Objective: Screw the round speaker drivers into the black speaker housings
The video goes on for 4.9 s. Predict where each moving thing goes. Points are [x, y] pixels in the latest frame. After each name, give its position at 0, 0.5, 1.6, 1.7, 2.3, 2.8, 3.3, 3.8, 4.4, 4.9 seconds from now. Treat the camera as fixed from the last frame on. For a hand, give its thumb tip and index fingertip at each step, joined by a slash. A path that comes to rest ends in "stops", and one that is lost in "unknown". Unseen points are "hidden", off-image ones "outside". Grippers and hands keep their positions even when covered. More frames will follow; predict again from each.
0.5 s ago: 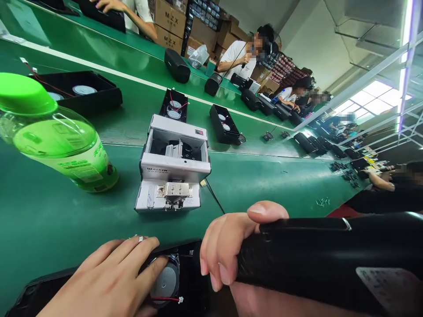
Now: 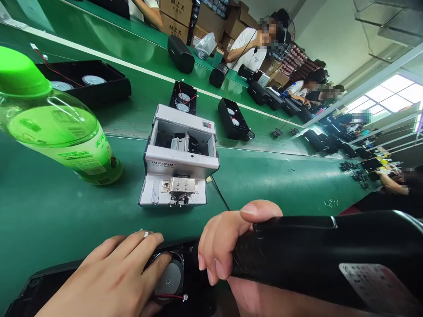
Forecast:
round silver speaker driver with red wire: hidden [170, 276] [174, 267] [174, 265] [176, 265] [166, 281] [166, 281] [166, 281] [171, 269] [176, 270]
black electric screwdriver: [324, 260] [307, 260] hidden hidden [286, 159] hidden hidden hidden hidden hidden
right hand: [278, 241]/[244, 215] [269, 244]/[241, 220] unknown

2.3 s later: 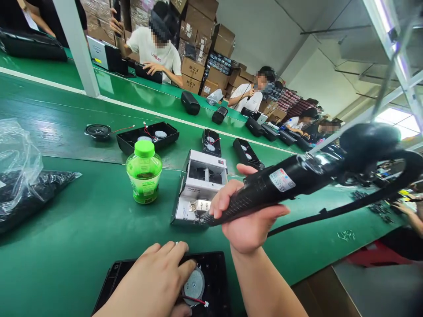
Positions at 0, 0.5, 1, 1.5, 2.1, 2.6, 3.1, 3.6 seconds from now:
black electric screwdriver: [264, 189] [343, 244] [388, 308] [364, 297] outside [301, 306] [294, 306] outside
left hand: [171, 308]/[191, 271] [187, 258]/[197, 261] [188, 285]/[196, 298] [186, 302]/outside [176, 283]/[193, 287] [178, 290]/[192, 277] [182, 288]/[194, 276] [184, 299]/[195, 274]

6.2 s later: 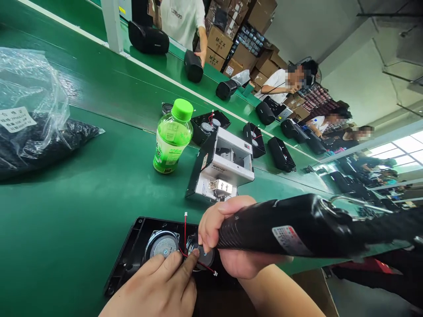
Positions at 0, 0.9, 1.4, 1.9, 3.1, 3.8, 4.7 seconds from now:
black electric screwdriver: [271, 227] [325, 171] outside [296, 313] outside hidden [338, 212]
left hand: [191, 285]/[191, 280] [149, 254]/[167, 233] [148, 256]/[171, 238] [152, 262]/[172, 242] [149, 265]/[172, 243] [143, 257]/[170, 241] [141, 261]/[165, 240]
right hand: [296, 263]/[226, 212] [392, 200]/[271, 150] outside/[335, 266] [257, 272]/[241, 291] outside [381, 316]/[343, 246] [386, 254]/[277, 185]

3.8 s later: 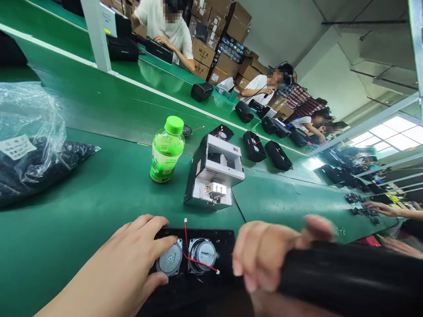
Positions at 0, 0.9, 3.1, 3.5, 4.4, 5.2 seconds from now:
black electric screwdriver: [337, 275] [297, 195] [307, 174] [295, 173] [276, 279] [267, 310]
right hand: [329, 264]/[299, 218] [328, 220]/[256, 181] [343, 187]/[268, 164] [357, 181]/[271, 157] [233, 251]/[222, 266] [236, 284]/[202, 275]

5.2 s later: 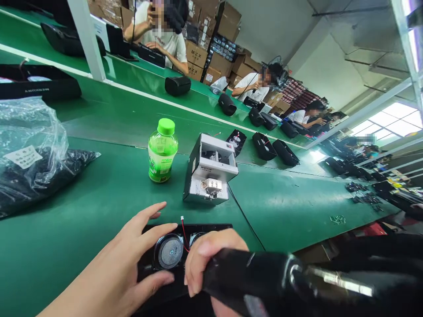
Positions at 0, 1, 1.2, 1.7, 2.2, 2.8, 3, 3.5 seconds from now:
black electric screwdriver: [254, 284] [259, 179] [224, 180] [210, 189] [206, 195] [308, 169] [275, 166] [289, 206]
left hand: [159, 264]/[168, 229] [169, 291]/[160, 215] [173, 292]/[162, 215] [177, 296]/[161, 218] [178, 291]/[164, 216] [168, 285]/[160, 220] [164, 279]/[155, 222] [166, 286]/[162, 218]
right hand: [227, 264]/[198, 259] [301, 188]/[232, 165] [247, 192]/[193, 179] [228, 202]/[183, 186] [220, 216]/[176, 195] [355, 192]/[266, 153] [310, 182]/[241, 157] [332, 198]/[261, 168]

